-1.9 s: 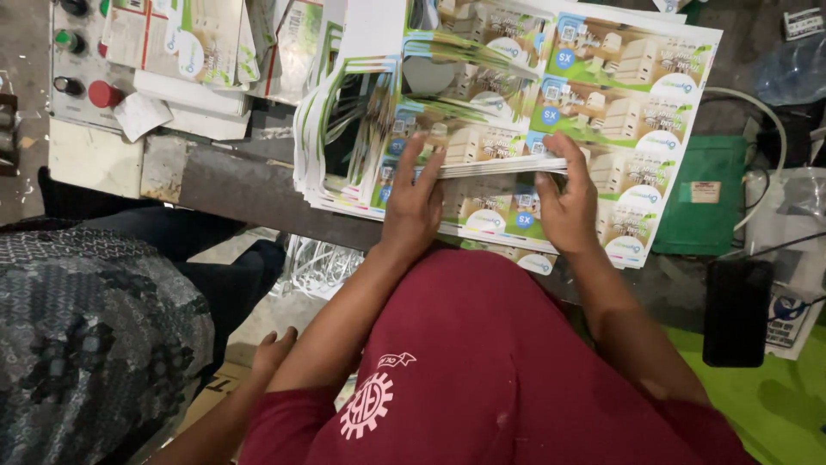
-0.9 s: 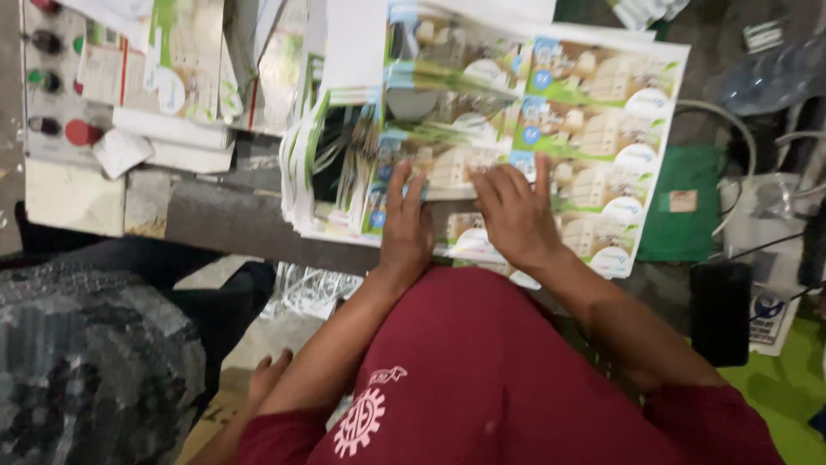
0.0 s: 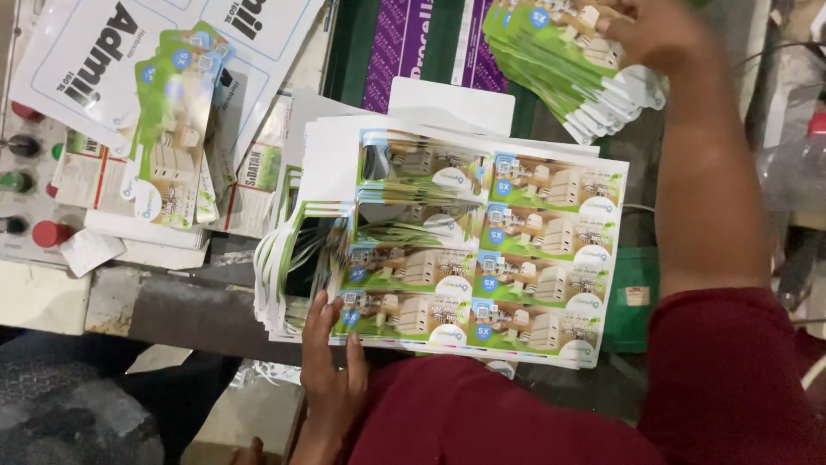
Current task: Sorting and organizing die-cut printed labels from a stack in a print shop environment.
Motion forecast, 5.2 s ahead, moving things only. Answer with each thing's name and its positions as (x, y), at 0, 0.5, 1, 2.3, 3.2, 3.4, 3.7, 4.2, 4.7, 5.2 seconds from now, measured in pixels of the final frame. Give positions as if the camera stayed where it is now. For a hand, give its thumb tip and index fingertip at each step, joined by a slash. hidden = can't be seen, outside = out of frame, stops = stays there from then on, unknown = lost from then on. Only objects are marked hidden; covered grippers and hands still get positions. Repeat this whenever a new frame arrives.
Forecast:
bundle of green die-cut labels: (587, 28) (601, 77) (601, 77) hidden hidden hidden hidden hidden hidden hidden
bundle of green die-cut labels: (410, 269) (410, 269) (410, 269) (410, 269) (410, 269) (410, 269) (410, 269) (410, 269) (396, 294) (393, 297)
stack of printed label sheets: (478, 245) (478, 245) (470, 248) (464, 256) (458, 259) (458, 256) (457, 253) (470, 252) stops
left hand: (354, 337)/(330, 307) (350, 253)/(309, 238) (337, 251)/(326, 236) (321, 269)/(311, 251) (303, 240)/(316, 252) (300, 240)/(314, 242) (310, 247)/(313, 249) (347, 314)/(333, 290) (335, 331)/(335, 283) (347, 315)/(341, 278)
right hand: (605, 33)/(599, 16) (413, 236)/(406, 234) (353, 249)/(371, 240) (388, 297)/(393, 248) (376, 219)/(366, 183) (390, 280)/(398, 255) (363, 304)/(365, 248) (378, 275)/(383, 257) (396, 300)/(387, 266) (368, 312)/(375, 282)

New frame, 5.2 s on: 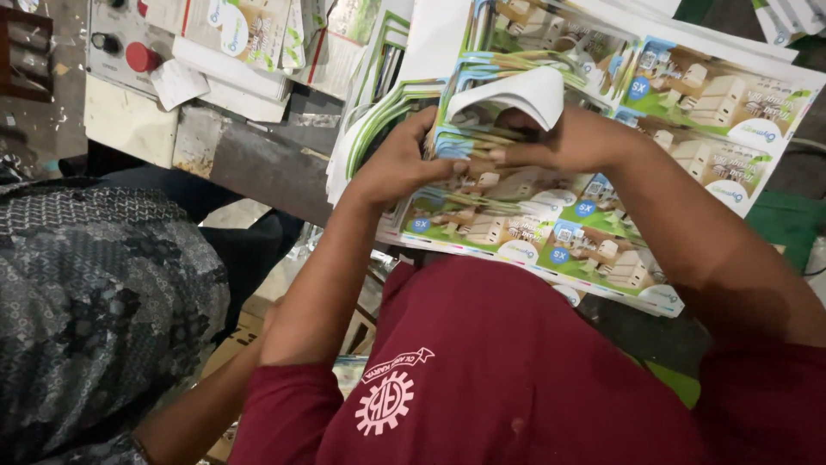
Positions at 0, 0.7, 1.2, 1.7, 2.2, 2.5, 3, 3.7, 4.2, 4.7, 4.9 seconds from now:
bundle of green die-cut labels: (501, 178) (503, 173) (507, 176) (506, 177) (526, 179) (527, 180) (529, 177) (514, 177) (513, 178) (519, 177) (525, 174)
left hand: (463, 170)/(465, 130) (460, 192)/(476, 137) (475, 175)/(467, 145) (468, 169)/(465, 136) (455, 187)/(464, 141) (464, 182)/(466, 132) (461, 173)/(469, 134) (456, 158)/(460, 103) (452, 156)/(455, 109) (466, 160)/(462, 105) (466, 161)/(463, 104)
right hand: (490, 168)/(498, 144) (509, 161)/(483, 120) (498, 162)/(493, 136) (489, 165)/(482, 142) (515, 177)/(490, 139) (517, 180)/(500, 148) (499, 152)/(502, 140) (511, 166)/(495, 125) (499, 166)/(482, 134) (500, 157)/(484, 131) (499, 154)/(483, 129)

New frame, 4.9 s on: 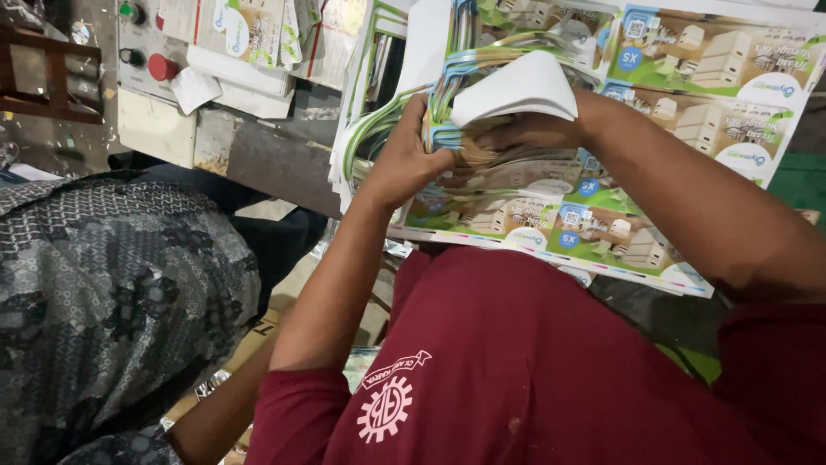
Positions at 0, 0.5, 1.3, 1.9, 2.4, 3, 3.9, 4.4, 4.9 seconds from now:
bundle of green die-cut labels: (501, 167) (506, 167) (504, 168) (479, 164) (491, 158) (498, 154) (498, 150) (556, 135) (549, 134)
left hand: (453, 155)/(447, 98) (454, 162)/(446, 100) (447, 136)/(456, 115) (448, 128)/(449, 104) (448, 139)/(444, 109) (440, 160)/(434, 132) (447, 174)/(431, 158) (437, 157)/(433, 153) (522, 204)/(513, 183)
right hand: (488, 146)/(471, 121) (497, 152)/(471, 123) (506, 149)/(489, 97) (477, 185)/(481, 161) (515, 184)/(493, 172) (497, 182)/(496, 161) (497, 184)/(503, 151) (563, 149)/(575, 128) (570, 139)/(572, 113)

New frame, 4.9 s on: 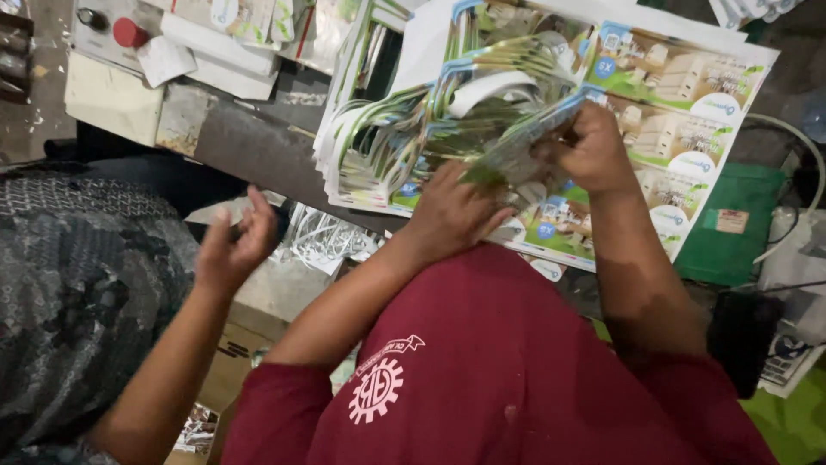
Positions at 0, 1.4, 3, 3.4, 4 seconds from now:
bundle of green die-cut labels: (529, 139) (622, 176) outside hidden hidden
stack of printed label sheets: (568, 142) (568, 142) (568, 142) (568, 142) (553, 121)
left hand: (503, 203)/(497, 182) (557, 183)/(573, 162) unknown
right hand: (545, 146)/(548, 123) (653, 202)/(726, 149) outside (822, 48)/outside (450, 160)/(470, 140)

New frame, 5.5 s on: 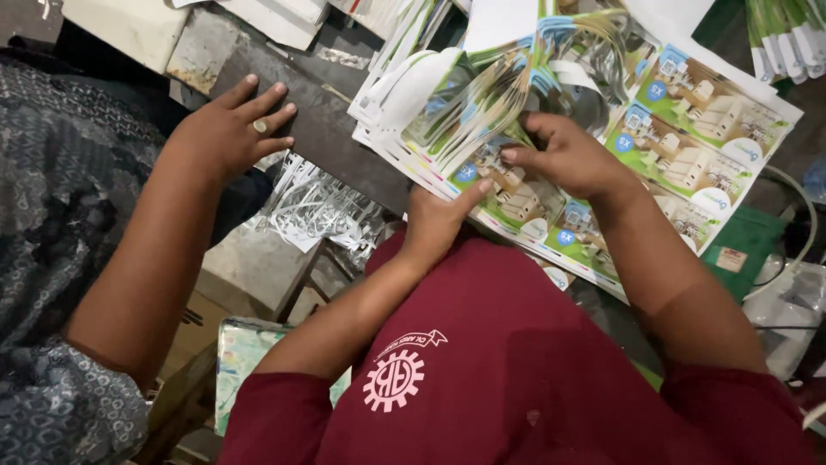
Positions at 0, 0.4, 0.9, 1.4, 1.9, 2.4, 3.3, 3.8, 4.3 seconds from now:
bundle of green die-cut labels: (506, 196) (518, 197) (511, 204) (507, 202) (504, 201) (508, 208) (497, 228) (493, 225) (490, 222)
stack of printed label sheets: (600, 152) (600, 153) (600, 152) (604, 146) (602, 146) (603, 151) (603, 161) (582, 161) (589, 164)
left hand: (496, 191)/(469, 177) (517, 198)/(491, 184) (471, 192)/(478, 171) (468, 185)/(474, 156) (458, 179)/(479, 155) (463, 183)/(492, 173) (443, 188)/(466, 185) (440, 191)/(461, 178) (436, 188)/(466, 172)
right hand: (499, 163)/(502, 152) (519, 153)/(521, 155) (527, 142)/(522, 147) (523, 178)/(522, 168) (509, 199)/(511, 170) (527, 201)/(513, 161) (541, 210)/(539, 122) (530, 222)/(523, 192) (519, 217)/(522, 216)

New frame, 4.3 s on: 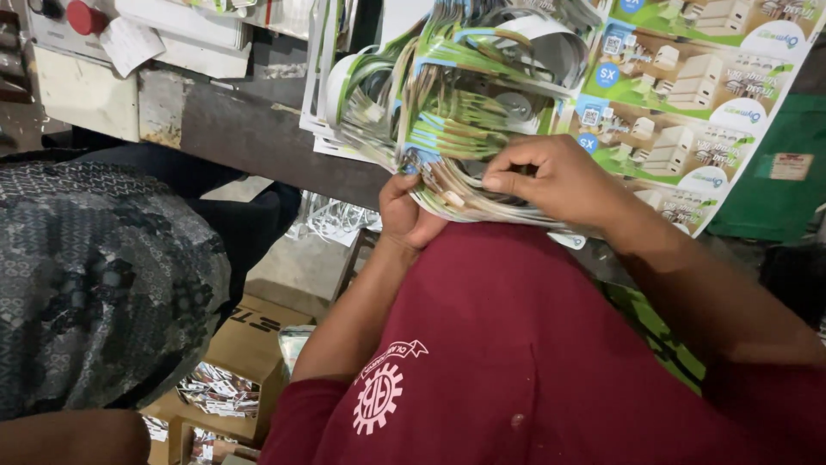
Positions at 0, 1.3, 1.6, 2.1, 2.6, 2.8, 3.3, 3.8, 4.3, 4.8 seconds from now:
bundle of green die-cut labels: (475, 196) (484, 194) (476, 181) (476, 179) (482, 192) (484, 178) (640, 175) (671, 118) (689, 124) (719, 97)
stack of printed label sheets: (573, 97) (580, 93) (581, 90) (575, 90) (577, 89) (578, 87) (586, 85) (588, 71) stops
left hand: (413, 177)/(439, 151) (421, 183)/(449, 151) (429, 177)/(449, 144) (435, 177)/(457, 148) (437, 175)/(462, 146) (438, 179)/(453, 141) (443, 168)/(449, 160) (438, 218)/(420, 214) (621, 114)/(624, 80) (630, 89)/(644, 73)
right hand: (486, 189)/(490, 186) (483, 131)/(486, 122) (494, 182)/(498, 161) (494, 205)/(491, 154) (479, 234)/(488, 177) (495, 203)/(511, 189) (698, 178)/(663, 153) (703, 144)/(714, 136) (731, 157)/outside (773, 122)/(793, 101)

